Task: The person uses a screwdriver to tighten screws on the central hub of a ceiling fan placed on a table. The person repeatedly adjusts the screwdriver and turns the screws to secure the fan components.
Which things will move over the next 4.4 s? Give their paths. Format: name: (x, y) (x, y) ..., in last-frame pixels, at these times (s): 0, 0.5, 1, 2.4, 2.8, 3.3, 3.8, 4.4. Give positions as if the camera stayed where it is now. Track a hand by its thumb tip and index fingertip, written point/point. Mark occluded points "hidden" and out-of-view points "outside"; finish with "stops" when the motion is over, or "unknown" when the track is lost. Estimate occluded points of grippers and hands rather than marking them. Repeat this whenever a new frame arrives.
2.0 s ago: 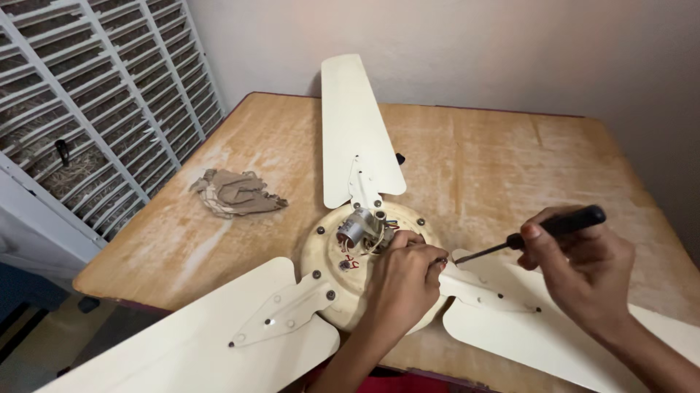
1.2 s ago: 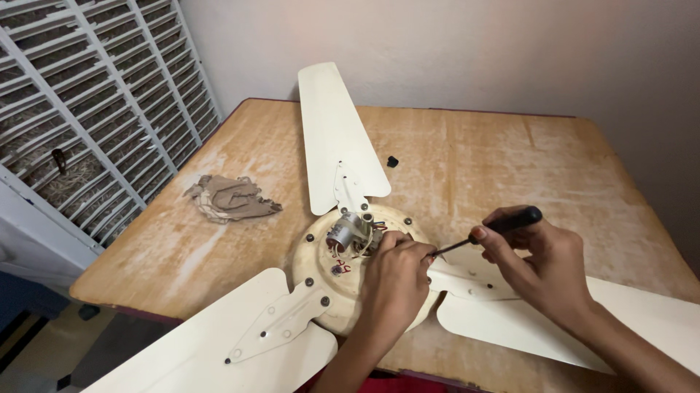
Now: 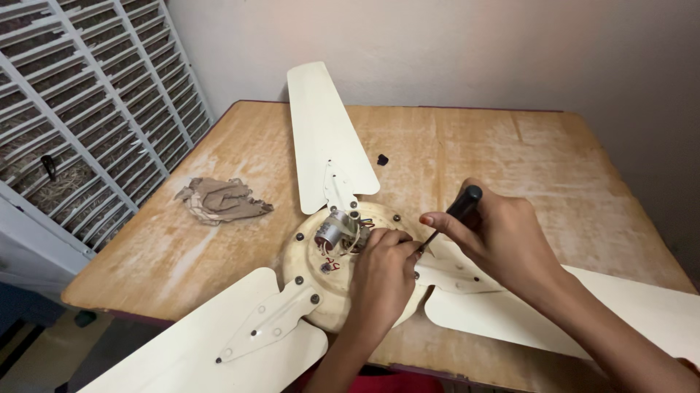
black-handled screwdriver: (451, 218) (445, 211) (438, 206) (443, 201) (433, 200) (440, 194) (443, 201) (443, 201)
left hand: (411, 257)/(419, 248) (418, 253)/(420, 249) (416, 249)/(419, 240) (420, 239)/(427, 227) (424, 235)/(425, 230) (424, 237)/(423, 230) (413, 241)/(424, 230) (426, 237)/(426, 232)
right hand: (425, 220)/(468, 228) (422, 207)/(466, 229) (413, 200)/(453, 218) (416, 192)/(451, 217) (430, 203)/(426, 170) (427, 195)/(451, 179) (437, 191)/(444, 154) (428, 197)/(460, 175)

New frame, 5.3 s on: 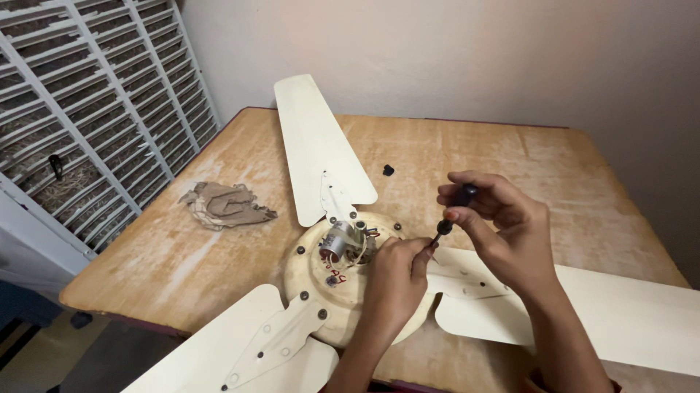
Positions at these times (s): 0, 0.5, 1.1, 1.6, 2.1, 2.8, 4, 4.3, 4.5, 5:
right hand: (451, 210)/(453, 178) (426, 216)/(455, 203) (445, 207)/(455, 182) (450, 207)/(464, 179) (443, 219)/(456, 189) (459, 212)/(453, 190) (445, 211)/(472, 189) (464, 216)/(466, 184) (458, 217)/(454, 192) (438, 221)/(467, 194)

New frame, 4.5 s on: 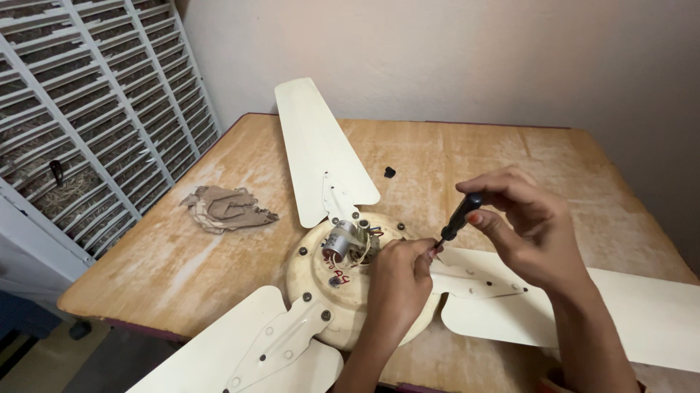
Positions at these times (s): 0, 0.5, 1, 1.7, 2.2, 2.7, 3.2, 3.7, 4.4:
right hand: (468, 216)/(464, 191) (448, 221)/(477, 192) (455, 215)/(459, 184) (456, 217)/(455, 186) (443, 222)/(451, 192) (449, 210)/(480, 197) (456, 219)/(454, 192) (444, 223)/(460, 196) (461, 221)/(440, 208)

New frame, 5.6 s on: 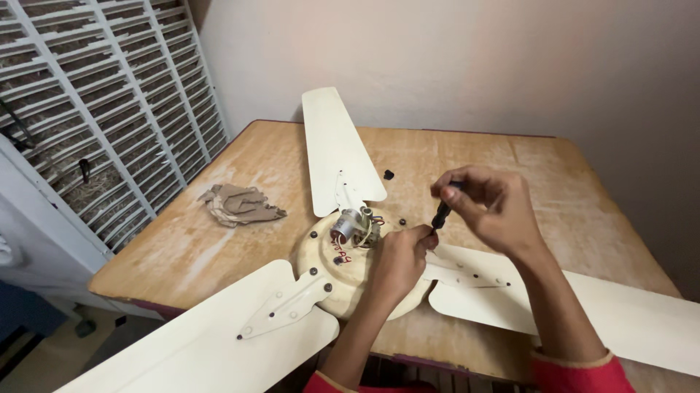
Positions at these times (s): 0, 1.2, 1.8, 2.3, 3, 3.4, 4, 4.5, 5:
black-handled screwdriver: (443, 210) (435, 212) (450, 202) (454, 205) (446, 206) (440, 205) (465, 207) (456, 211) (452, 212)
left hand: (424, 238)/(432, 239) (423, 240)/(433, 237) (433, 233)/(432, 236) (432, 235)/(432, 238) (424, 237)/(432, 239) (424, 237)/(431, 231) (438, 239)/(434, 234) stops
right hand: (442, 191)/(438, 186) (450, 146)/(453, 189) (449, 195)/(451, 194) (451, 186)/(452, 190) (446, 202)/(444, 185) (437, 201)/(437, 192) (469, 195)/(475, 185) (454, 207)/(458, 197) (445, 217)/(453, 198)

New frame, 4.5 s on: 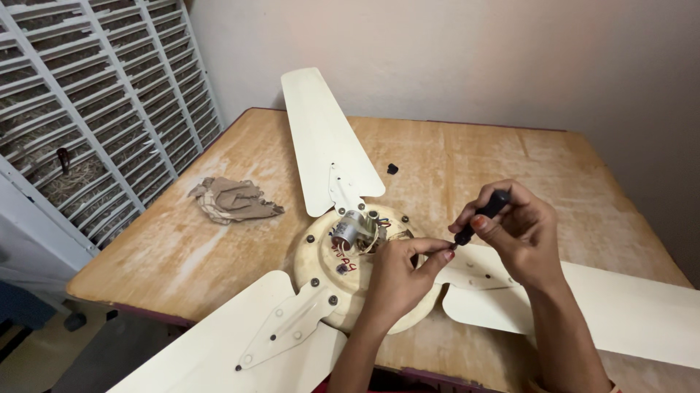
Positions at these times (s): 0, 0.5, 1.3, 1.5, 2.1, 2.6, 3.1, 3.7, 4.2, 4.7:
black-handled screwdriver: (476, 222) (471, 223) (458, 225) (458, 226) (457, 220) (455, 233) (394, 216) (290, 198) (295, 215) (283, 221)
left hand: (452, 254)/(448, 247) (449, 253)/(448, 247) (442, 256)/(447, 248) (448, 259)/(446, 249) (447, 260)/(443, 248) (440, 264)/(440, 256) (323, 259)/(331, 251) (303, 258)/(307, 244) (300, 256)/(301, 248) (298, 260)/(297, 252)
right hand: (474, 217)/(478, 206) (463, 227)/(472, 206) (462, 225)/(455, 210) (457, 224)/(455, 210) (457, 206)/(456, 195) (452, 201)/(460, 187) (397, 189)/(400, 174) (276, 195)/(286, 188) (279, 210)/(293, 207) (265, 220)/(267, 211)

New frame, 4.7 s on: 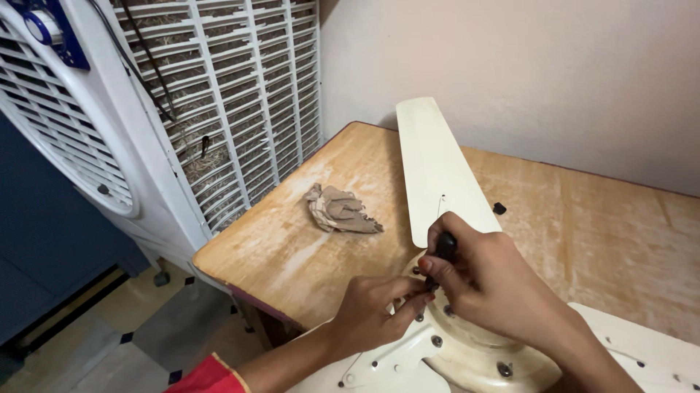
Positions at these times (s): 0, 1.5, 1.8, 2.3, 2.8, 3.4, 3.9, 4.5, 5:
black-handled screwdriver: (439, 263) (444, 267) (452, 272) (446, 277) (443, 280) (441, 275) (438, 285) (472, 284) (476, 308)
left hand: (426, 300)/(426, 291) (420, 304)/(426, 302) (429, 309)/(428, 297) (426, 312)/(430, 303) (428, 313)/(428, 299) (423, 308)/(424, 300) (424, 309)/(421, 307) (442, 327)/(442, 319) (452, 344)/(447, 336)
right hand: (420, 257)/(422, 248) (429, 226)/(410, 257) (448, 223)/(427, 244) (434, 280)/(425, 258) (463, 285)/(431, 274) (434, 268)/(441, 258) (442, 288)/(423, 273) (464, 283)/(473, 274) (461, 309)/(486, 297)

